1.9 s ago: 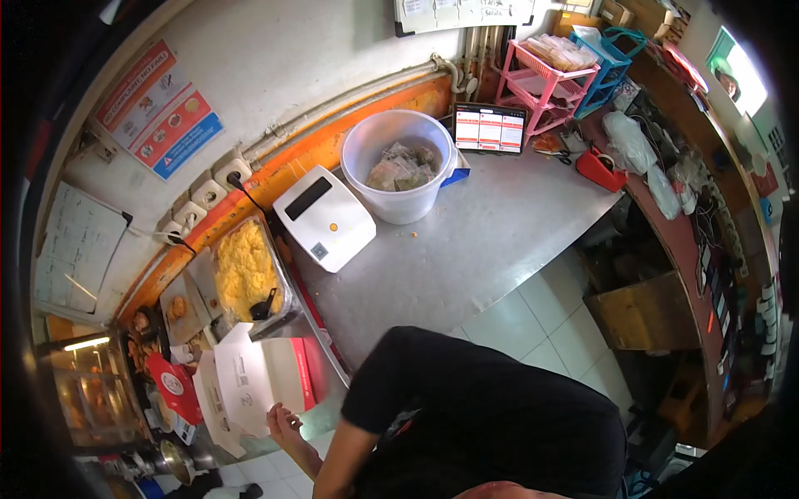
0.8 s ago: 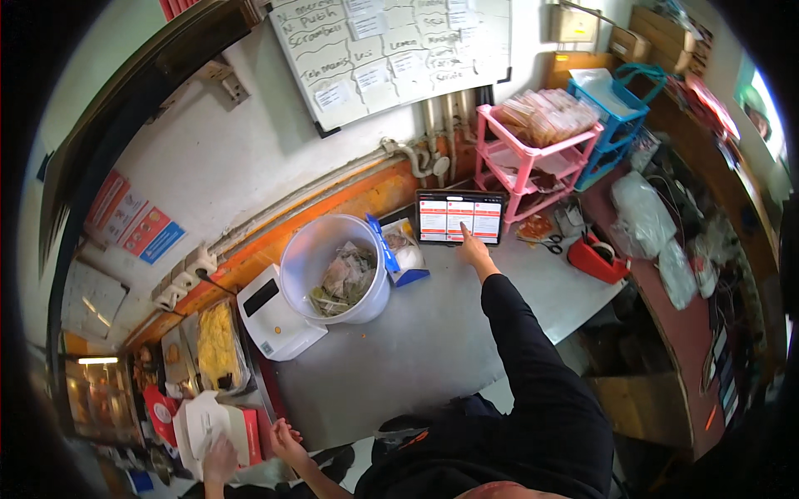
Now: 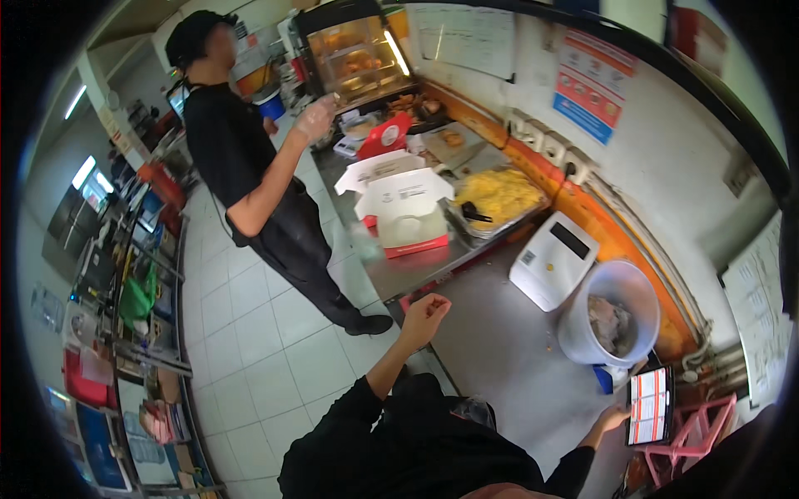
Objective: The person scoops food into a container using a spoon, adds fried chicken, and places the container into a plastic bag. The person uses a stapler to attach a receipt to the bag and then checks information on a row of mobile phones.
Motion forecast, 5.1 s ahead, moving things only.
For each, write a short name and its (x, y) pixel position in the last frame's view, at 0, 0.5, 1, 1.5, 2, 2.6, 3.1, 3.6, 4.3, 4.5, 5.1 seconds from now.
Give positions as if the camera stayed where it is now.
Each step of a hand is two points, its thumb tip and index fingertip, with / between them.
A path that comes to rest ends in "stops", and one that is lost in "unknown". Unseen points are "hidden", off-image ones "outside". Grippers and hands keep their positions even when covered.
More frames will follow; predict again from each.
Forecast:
red and white takeout box with rice: (409, 225) (409, 225) (418, 220) (408, 217) (399, 191) stops
empty red and white takeout box: (377, 177) (377, 177) (393, 185) (373, 170) stops
left hand: (448, 305)/(447, 303) (367, 264)/(365, 257) (385, 229)/(389, 224) (368, 220)/(380, 212) (319, 180)/(328, 181) (322, 176)/(331, 178) (319, 193)/(328, 201) (466, 227)/(472, 205) (473, 228)/(487, 207) stops
right hand: (622, 403)/(632, 405) (444, 252)/(446, 245) (413, 249)/(419, 224) (413, 238)/(430, 226) (409, 192)/(419, 188) (421, 214)/(430, 213) (502, 240)/(511, 241) (491, 243)/(494, 242) (493, 237)/(494, 236) (489, 233)/(491, 234) (496, 227)/(492, 232)

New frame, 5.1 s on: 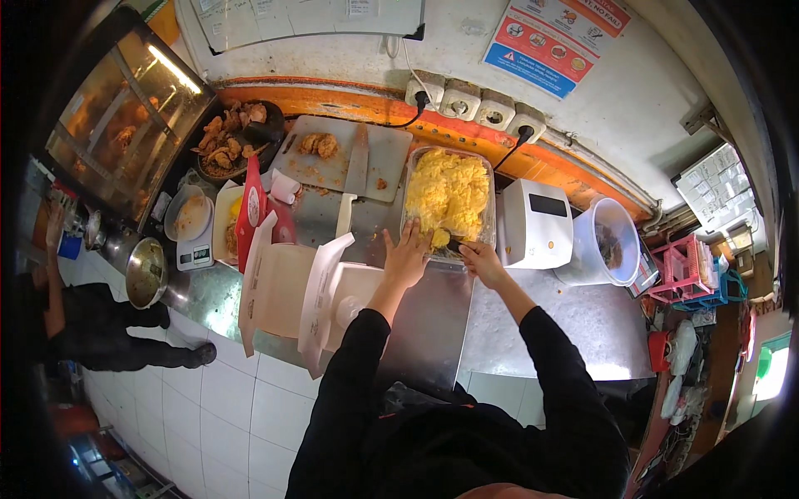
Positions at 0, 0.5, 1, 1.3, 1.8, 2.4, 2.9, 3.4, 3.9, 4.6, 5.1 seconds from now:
black serving spoon: (449, 247) (466, 250) (475, 256) (398, 303) (398, 296) (453, 242) stops
blue meal box: hidden hidden hidden hidden hidden hidden hidden (601, 275) (605, 264) (579, 245) (579, 245)
left hand: (427, 257)/(431, 229) (426, 258)/(429, 226) (360, 345)/(353, 338) (365, 340)/(356, 330) (379, 355)/(354, 312) (382, 351)/(369, 310) (396, 359)/(368, 347) (458, 380)/(438, 377) (506, 361)/(494, 351) (487, 389)/(484, 373) (518, 371)/(518, 352)
right hand: (461, 246)/(457, 252) (473, 257)/(470, 263) (486, 267)/(481, 264) (426, 309)/(422, 306) (425, 310)/(424, 312) (464, 256)/(467, 255) (630, 247)/(626, 245) (636, 243)/(639, 242) (597, 262)/(592, 258) (601, 267)/(608, 269) (595, 274)/(610, 260)

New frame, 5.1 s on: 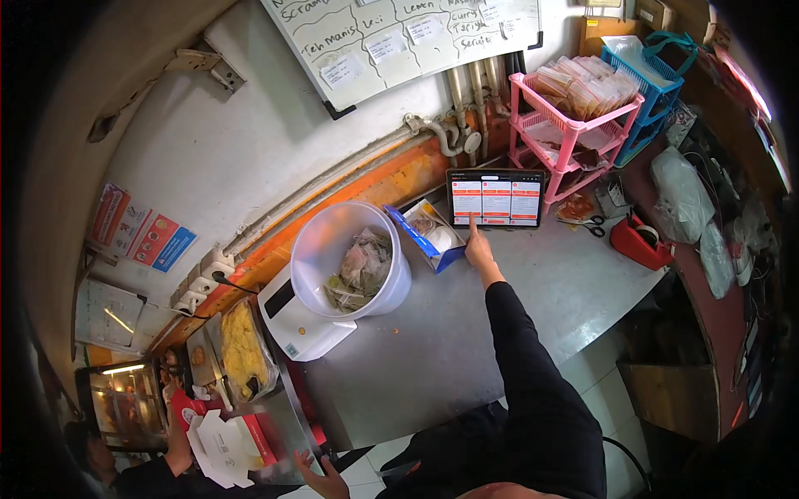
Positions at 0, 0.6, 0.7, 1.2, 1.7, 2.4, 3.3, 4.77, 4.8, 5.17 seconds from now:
blue meal box: (428, 235) (431, 234) (434, 232) (431, 232) (421, 240) (458, 335) (478, 371) (536, 313) (534, 313) (526, 319)
left hand: (324, 460)/(298, 451) (328, 459)/(302, 451) (328, 459)/(302, 451) (333, 463)/(305, 455) (335, 464)/(307, 457) (459, 390)/(429, 367) (453, 391)/(459, 379) (534, 339)/(539, 336) (529, 341)/(535, 338) (551, 356)/(531, 361)
right hand: (472, 242)/(474, 212) (471, 250)/(468, 235) (472, 246)/(471, 234) (462, 238)/(473, 229) (445, 240)/(465, 222) (484, 358)/(488, 353) (519, 385)/(511, 384) (580, 310)/(570, 289) (576, 312)/(564, 289) (558, 328)/(549, 308)

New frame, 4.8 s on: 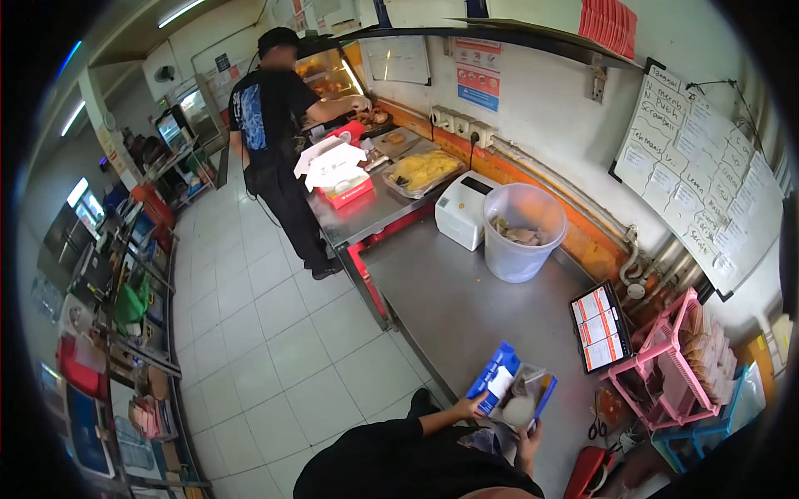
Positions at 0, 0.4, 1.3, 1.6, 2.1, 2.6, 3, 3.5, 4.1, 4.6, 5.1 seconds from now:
red and white takeout box with rice: (342, 181) (342, 181) (342, 181) (342, 181) (342, 181) (342, 181) (342, 181) (342, 181) (342, 181) (360, 199) (442, 284)
blue meal box: (514, 392) (508, 386) (511, 396) (505, 450) outside hidden hidden hidden hidden hidden hidden
left hand: (487, 395)/(487, 404) (496, 386)/(491, 367) (520, 446)/(529, 426) (504, 427)/(506, 423) outside outside (376, 388)/(374, 379) (318, 280)/(313, 292) (313, 209)/(306, 198) (330, 198)/(340, 193) (413, 282)/(426, 275)
right hand: (521, 427)/(539, 415) (503, 417)/(518, 408) (502, 436)/(507, 428) (486, 488)/(505, 476) outside outside/(475, 498) (408, 425)/(412, 425) (373, 262)/(376, 275) (358, 230)/(358, 235) (369, 229)/(372, 238) (545, 254)/(548, 258)

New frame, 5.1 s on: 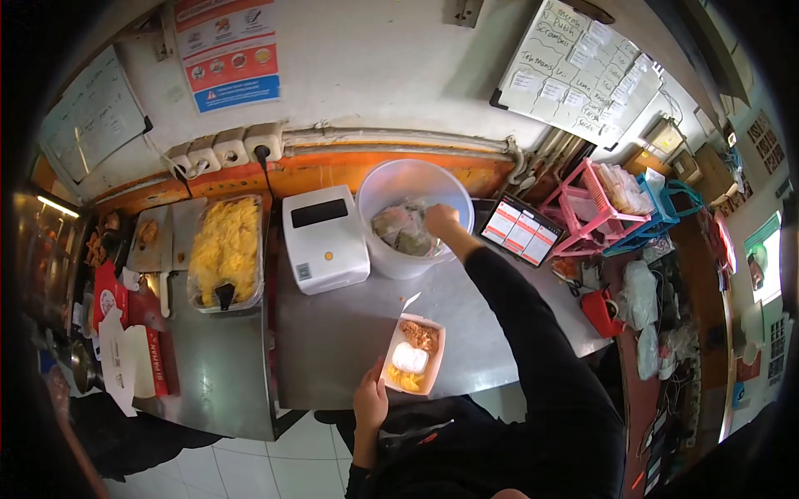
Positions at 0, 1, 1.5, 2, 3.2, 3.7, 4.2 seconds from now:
red and white takeout box with rice: (413, 354) (423, 348) (415, 344) (474, 331) (482, 284) stops
white paper receipt: hidden (366, 352) (368, 344) (449, 320) (467, 313) (459, 308) (458, 308)
small green sauce packet: (431, 231) (435, 335) (522, 254) (522, 254) (522, 254) (522, 254) hidden
left hand: (380, 380)/(379, 360) (399, 391)/(384, 375) (377, 351)/(364, 338) (444, 325)/(446, 319) (469, 336)/(468, 320) (466, 325)/(463, 311) (469, 262)/(468, 244)
right hand: (428, 220)/(432, 221) (432, 332)/(443, 327) (437, 351)/(450, 356) (484, 342)/(477, 350) (505, 306)/(509, 287) (512, 282)/(523, 267) (523, 272)/(525, 267)

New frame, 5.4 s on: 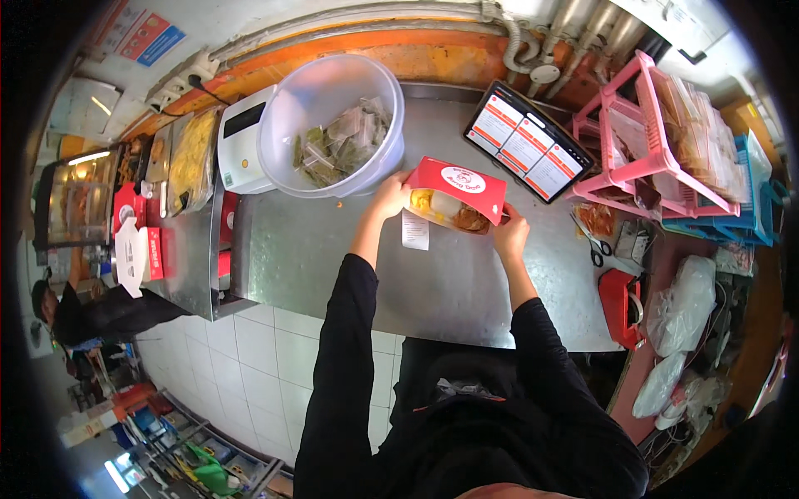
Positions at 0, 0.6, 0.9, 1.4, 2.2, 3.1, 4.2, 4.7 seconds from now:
left hand: (410, 177)/(416, 170) (415, 180)/(416, 172) (415, 179)/(417, 172) (417, 180)/(419, 172) (415, 189)/(416, 168) (419, 169)/(419, 156) (420, 251)/(412, 229) (418, 187)/(414, 172)
right hand: (497, 216)/(500, 201) (432, 245)/(441, 241) (427, 246)/(432, 255) (411, 259)/(416, 227) (411, 281)/(415, 245) (532, 184)/(536, 183) (526, 176)/(533, 173) (519, 200)/(520, 192)

